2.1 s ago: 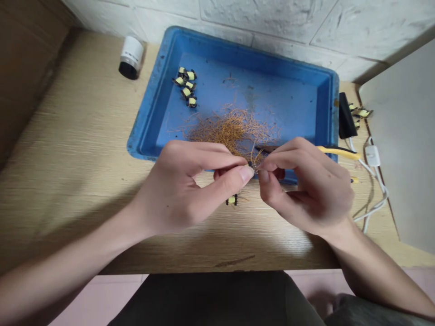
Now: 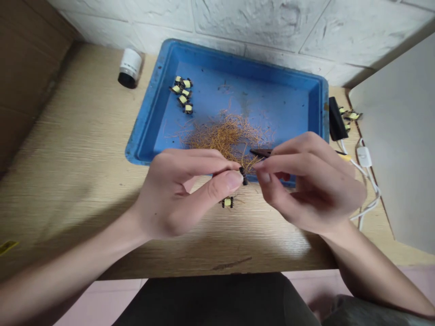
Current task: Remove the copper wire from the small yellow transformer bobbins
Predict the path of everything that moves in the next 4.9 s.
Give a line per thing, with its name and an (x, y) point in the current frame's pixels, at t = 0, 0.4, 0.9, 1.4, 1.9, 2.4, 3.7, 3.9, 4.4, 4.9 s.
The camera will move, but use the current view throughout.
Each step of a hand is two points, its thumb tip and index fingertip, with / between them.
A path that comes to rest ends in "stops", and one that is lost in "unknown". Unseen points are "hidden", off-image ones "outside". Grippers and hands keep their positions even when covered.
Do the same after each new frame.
small yellow and black transformer bobbin with copper wire leads: (241, 173) (242, 176) (240, 171) (238, 165) (239, 168) (241, 174) (243, 175) (243, 176) (242, 179) (244, 182)
left hand: (238, 174)/(237, 197) (239, 178)/(234, 204) (239, 171)/(235, 198) (239, 164)/(232, 187) (238, 170)/(236, 187) (239, 173)/(235, 192) (241, 178)/(233, 199) (240, 177)/(235, 199) (239, 179)/(224, 206) (240, 183)/(247, 193)
right hand: (264, 169)/(259, 176) (254, 181)/(248, 180) (253, 180)/(243, 185) (251, 176)/(246, 178) (252, 179)/(248, 181) (257, 177)/(256, 186) (251, 176)/(255, 191) (252, 176)/(253, 189) (249, 184)/(254, 194) (249, 188)/(255, 192)

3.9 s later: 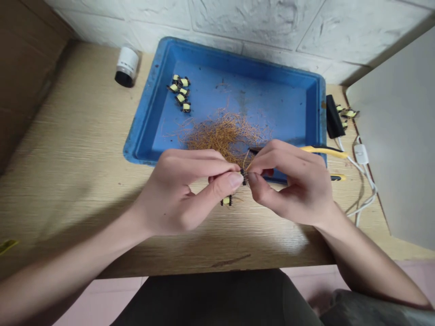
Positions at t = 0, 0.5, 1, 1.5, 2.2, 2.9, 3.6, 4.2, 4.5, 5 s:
left hand: (238, 175)/(233, 197) (237, 177)/(223, 204) (238, 181)/(245, 191) (235, 181)/(244, 190) (235, 179)/(240, 198) (240, 181)/(247, 194) (240, 177)/(239, 195) (240, 176)/(242, 190) (237, 179)/(244, 190) (238, 182)/(243, 194)
right hand: (250, 175)/(251, 187) (247, 182)/(252, 191) (247, 186)/(253, 190) (243, 194)/(255, 191) (250, 184)/(254, 196) (249, 188)/(254, 197) (251, 184)/(253, 196) (257, 182)/(254, 194) (254, 182)/(254, 194) (252, 184)/(256, 198)

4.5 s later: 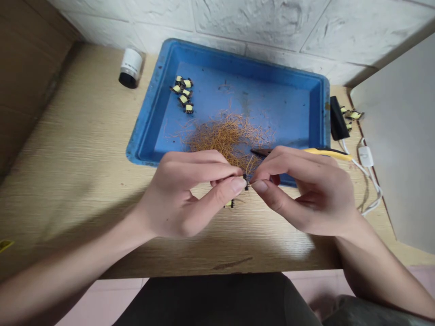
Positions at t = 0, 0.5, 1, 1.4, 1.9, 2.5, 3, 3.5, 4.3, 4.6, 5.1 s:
small yellow and black transformer bobbin with copper wire leads: (243, 179) (244, 182) (244, 183) (243, 180) (237, 166) (244, 181) (245, 182) (244, 178) (247, 170) (253, 165) (255, 172)
left hand: (240, 181)/(247, 192) (241, 184)/(245, 196) (241, 183)/(237, 201) (242, 180)/(245, 197) (238, 168)/(232, 192) (243, 181)/(240, 199) (243, 182)/(241, 201) (244, 178)/(241, 198) (254, 175)/(245, 188) (238, 169)/(252, 169) (247, 177)/(259, 171)
right hand: (257, 184)/(257, 197) (255, 186)/(258, 200) (253, 190)/(264, 201) (252, 188)/(261, 204) (256, 175)/(259, 191) (263, 171)/(252, 164) (269, 149)/(275, 164) (267, 150)/(260, 165) (245, 189)/(250, 180) (243, 181)/(261, 174) (239, 187)/(263, 187)

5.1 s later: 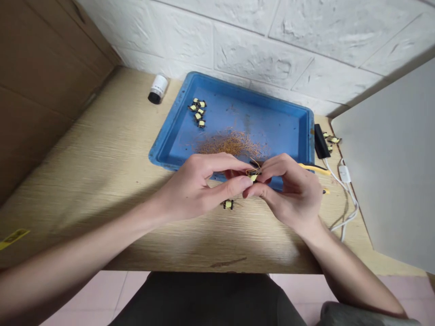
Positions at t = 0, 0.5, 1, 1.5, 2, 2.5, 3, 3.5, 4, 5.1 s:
small yellow and black transformer bobbin with copper wire leads: (253, 177) (246, 181) (245, 175) (246, 178) (245, 173) (247, 183) (246, 192) (245, 196) (247, 186) (245, 180)
left hand: (246, 181)/(256, 177) (242, 179)/(246, 184) (242, 169)/(242, 181) (241, 175)/(244, 183) (246, 176)/(248, 177) (245, 187)/(243, 191) (242, 194)/(237, 203) (240, 197)/(237, 204) (242, 189)/(244, 194) (241, 184)/(241, 189)
right hand: (240, 189)/(259, 189) (251, 177)/(252, 176) (243, 184)/(256, 184) (240, 190)/(249, 175) (245, 181)/(250, 174) (254, 174)/(255, 179) (247, 188)/(249, 186) (255, 181)/(265, 170) (256, 180)/(250, 179) (253, 187)/(261, 180)

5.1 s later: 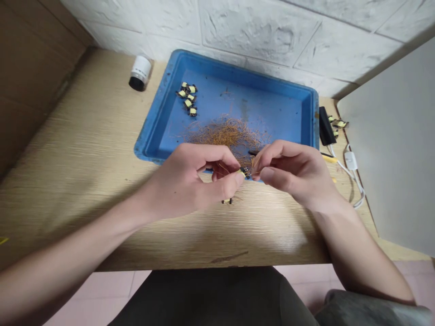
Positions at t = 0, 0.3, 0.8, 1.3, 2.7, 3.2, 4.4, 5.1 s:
left hand: (239, 177)/(239, 183) (238, 178)/(233, 182) (239, 180)/(234, 182) (237, 175)/(232, 179) (234, 172)/(233, 180) (235, 172)/(233, 181) (235, 174)/(234, 182) (233, 174)/(231, 179)
right hand: (252, 180)/(261, 172) (242, 193)/(254, 176) (246, 181)/(255, 178) (250, 170)/(261, 170) (246, 178)/(256, 174) (251, 172)/(254, 173) (250, 162)/(258, 175) (238, 175)/(257, 179)

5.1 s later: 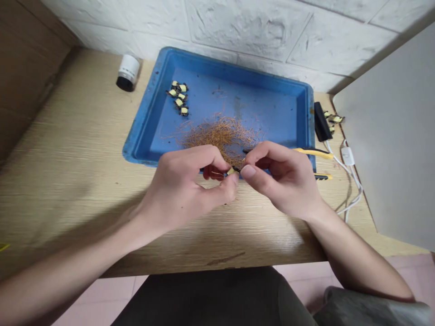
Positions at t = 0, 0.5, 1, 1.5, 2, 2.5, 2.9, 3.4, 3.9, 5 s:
small yellow and black transformer bobbin with copper wire leads: (232, 171) (234, 168) (236, 171) (236, 175) (238, 176) (237, 182) (236, 187) (236, 184) (237, 186) (239, 175)
left hand: (227, 174)/(225, 180) (227, 170)/(230, 178) (227, 175)/(230, 183) (228, 177)/(230, 185) (231, 177)/(232, 187) (231, 181)/(232, 189) (231, 187)/(227, 197) (231, 181)/(232, 194) (232, 183)/(230, 196) (232, 172)/(236, 184)
right hand: (230, 176)/(251, 180) (243, 166)/(250, 176) (240, 168)/(253, 180) (244, 173)/(246, 179) (242, 181)/(246, 185) (241, 184)/(246, 187) (242, 192)/(250, 186) (243, 199)/(251, 195) (243, 177)/(252, 180) (230, 194)/(247, 190)

